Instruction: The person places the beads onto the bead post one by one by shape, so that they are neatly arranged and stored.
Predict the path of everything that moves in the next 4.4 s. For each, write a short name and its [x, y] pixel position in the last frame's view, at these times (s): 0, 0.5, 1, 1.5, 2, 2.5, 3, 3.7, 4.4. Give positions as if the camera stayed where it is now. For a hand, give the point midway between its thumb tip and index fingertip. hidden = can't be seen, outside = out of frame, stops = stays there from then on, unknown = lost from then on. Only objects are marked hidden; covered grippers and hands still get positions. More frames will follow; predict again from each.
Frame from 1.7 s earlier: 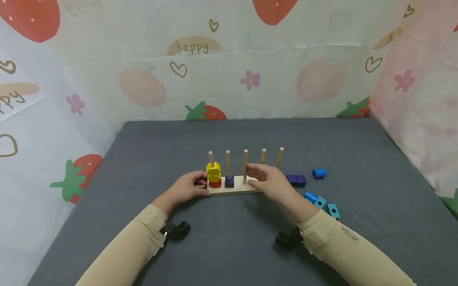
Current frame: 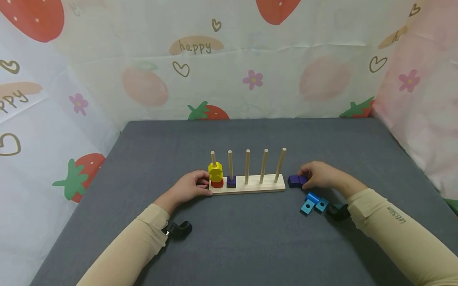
purple cube bead: [303, 181] [304, 175] [304, 155] [286, 132] [256, 136] [235, 144] [228, 149] [230, 160] [231, 173]
right hand: [293, 180] [295, 174] [295, 156] [278, 135] [250, 138] [231, 145] [226, 150] [231, 151] [232, 170]

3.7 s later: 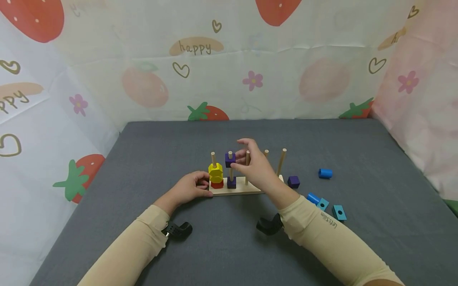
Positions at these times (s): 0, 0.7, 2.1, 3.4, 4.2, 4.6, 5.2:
purple cube bead: [230, 160] [231, 174] stops
right hand: [231, 152] [232, 170] [236, 167] [290, 158] [287, 180] [288, 179] [287, 175]

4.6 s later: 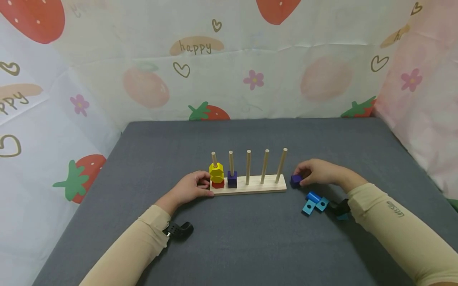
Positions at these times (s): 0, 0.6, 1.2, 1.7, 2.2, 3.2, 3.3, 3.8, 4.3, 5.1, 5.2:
purple cube bead: [296, 181] [295, 179] [295, 170] [288, 139] [258, 135] [231, 150] [231, 150] [230, 156] [231, 164] [232, 172] [232, 172]
right hand: [289, 179] [288, 175] [289, 169] [281, 140] [254, 136] [229, 150] [229, 151] [230, 150] [235, 154] [234, 169] [234, 169]

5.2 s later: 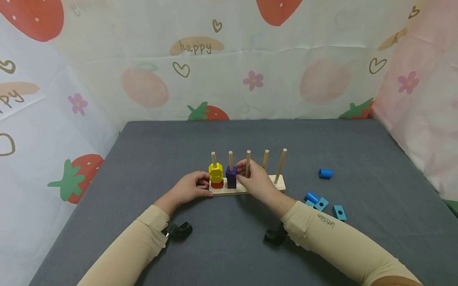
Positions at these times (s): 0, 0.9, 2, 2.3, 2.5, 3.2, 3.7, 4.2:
blue cylinder bead: [326, 173] [326, 173] [326, 173] [326, 173] [325, 173] [325, 173] [325, 173] [324, 161]
right hand: [233, 170] [231, 168] [247, 171] [268, 171] [289, 162] [312, 167] [313, 171] [311, 162]

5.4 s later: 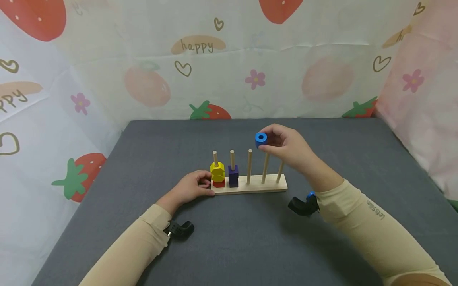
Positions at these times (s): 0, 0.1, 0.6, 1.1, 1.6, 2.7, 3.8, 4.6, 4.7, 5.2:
blue cylinder bead: [261, 141] [257, 142] [251, 146] [250, 157] [250, 164] [249, 177] [248, 181] stops
blue cylinder bead: [311, 195] [311, 195] [311, 195] [311, 195] [311, 195] [311, 195] [311, 195] [313, 197] [313, 196] [313, 170]
right hand: [254, 143] [250, 145] [245, 149] [249, 150] [247, 164] [247, 175] [274, 174] [303, 192] [302, 193] [301, 170]

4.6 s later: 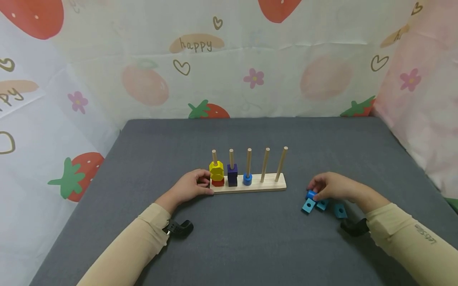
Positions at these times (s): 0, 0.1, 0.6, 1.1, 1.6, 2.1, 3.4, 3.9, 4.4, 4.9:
blue cylinder bead: [312, 195] [312, 195] [312, 169] [285, 141] [253, 146] [250, 151] [248, 171] stops
right hand: [301, 191] [300, 192] [300, 169] [276, 141] [247, 146] [243, 150] [246, 167] [247, 167] [259, 164] [286, 169]

